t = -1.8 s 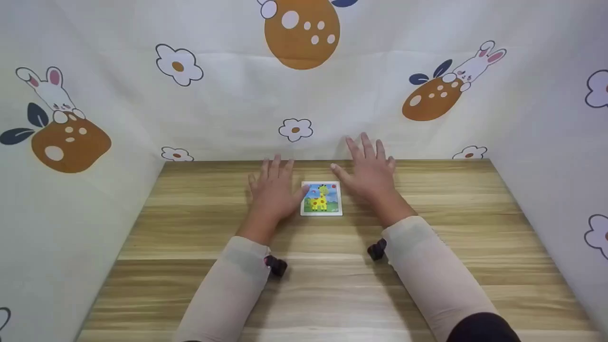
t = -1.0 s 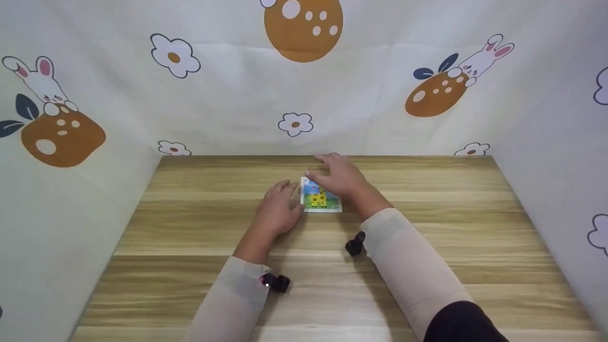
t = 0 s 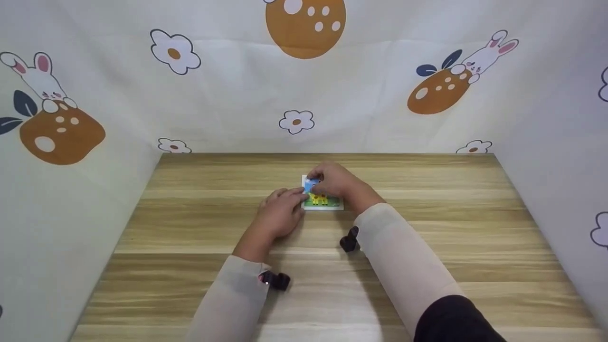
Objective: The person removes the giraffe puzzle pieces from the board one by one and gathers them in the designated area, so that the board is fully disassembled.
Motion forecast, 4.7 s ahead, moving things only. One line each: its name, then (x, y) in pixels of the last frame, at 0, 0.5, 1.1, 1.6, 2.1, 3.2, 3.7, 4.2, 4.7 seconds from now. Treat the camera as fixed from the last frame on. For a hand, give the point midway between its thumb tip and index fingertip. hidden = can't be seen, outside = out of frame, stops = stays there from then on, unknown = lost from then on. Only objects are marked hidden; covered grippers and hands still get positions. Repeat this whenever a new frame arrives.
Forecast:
blue puzzle piece with white cloud: (312, 183) (311, 182) (315, 178) (344, 164) (357, 169) (357, 175) stops
right hand: (306, 188) (306, 187) (313, 178) (342, 167) (355, 171) (356, 174) (333, 173) (315, 180) (313, 189)

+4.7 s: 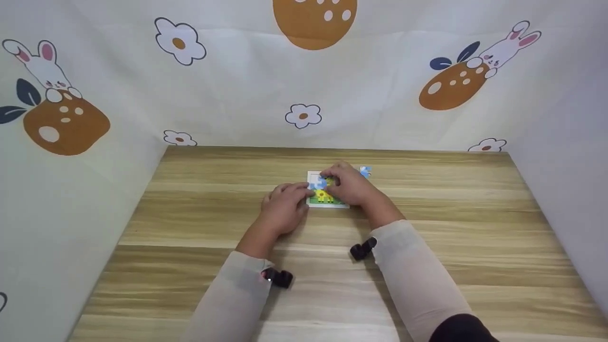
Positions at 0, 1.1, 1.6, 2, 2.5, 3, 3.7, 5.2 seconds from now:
giraffe head puzzle piece: (327, 181) (329, 180) (328, 178) (332, 172) (368, 164) (383, 168) stops
right hand: (318, 185) (323, 182) (325, 182) (330, 173) (367, 166) (382, 170) (382, 172) (329, 187)

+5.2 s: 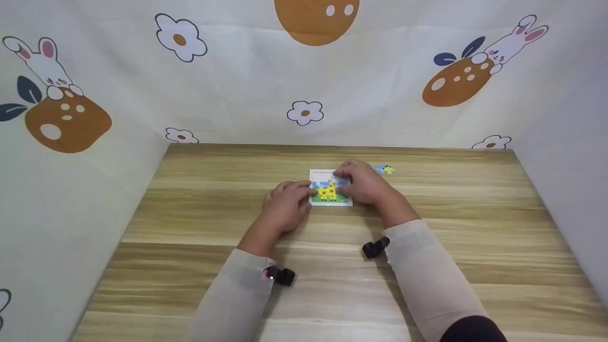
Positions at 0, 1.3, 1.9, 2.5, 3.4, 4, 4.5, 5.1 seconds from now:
blue puzzle piece with red dot: (341, 179) (342, 177) (356, 168) (395, 165) (404, 171) stops
right hand: (331, 185) (339, 177) (352, 170) (391, 166) (402, 172) (400, 169) (362, 168) (316, 174)

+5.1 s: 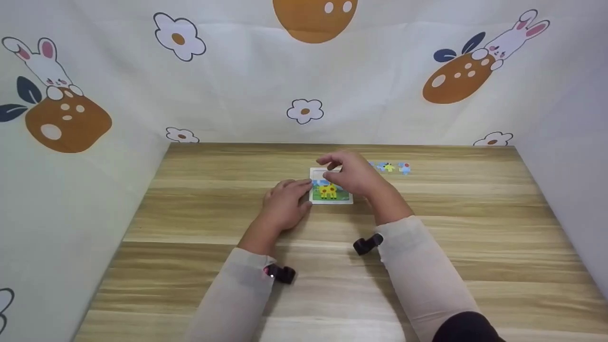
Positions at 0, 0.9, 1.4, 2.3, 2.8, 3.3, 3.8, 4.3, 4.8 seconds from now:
blue-green puzzle piece with yellow corner: (319, 185) (319, 185) (320, 185) (319, 184) (320, 183) (320, 184) (320, 183) (351, 166) (370, 173)
right hand: (317, 173) (316, 190) (317, 189) (317, 186) (318, 185) (318, 184) (319, 182) (353, 163) (371, 169)

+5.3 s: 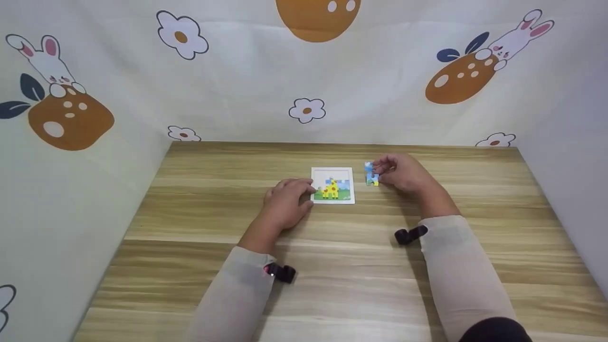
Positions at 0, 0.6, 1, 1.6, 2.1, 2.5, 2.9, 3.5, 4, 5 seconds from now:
right hand: (374, 175) (372, 176) (365, 174) (331, 176) (329, 186) (330, 187) (330, 188) (330, 188) (329, 187) (331, 181)

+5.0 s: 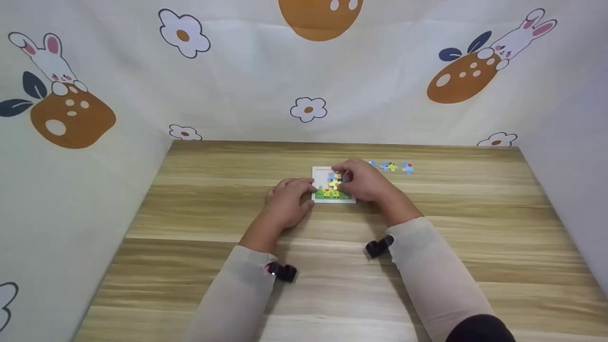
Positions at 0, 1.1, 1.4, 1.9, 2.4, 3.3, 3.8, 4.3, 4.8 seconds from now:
giraffe body puzzle piece: (335, 180) (390, 179) (390, 181) (389, 182) hidden hidden hidden hidden hidden
right hand: (332, 181) (389, 180) (389, 182) (386, 180) (354, 177) (341, 187) (341, 183) (343, 179) (344, 177)

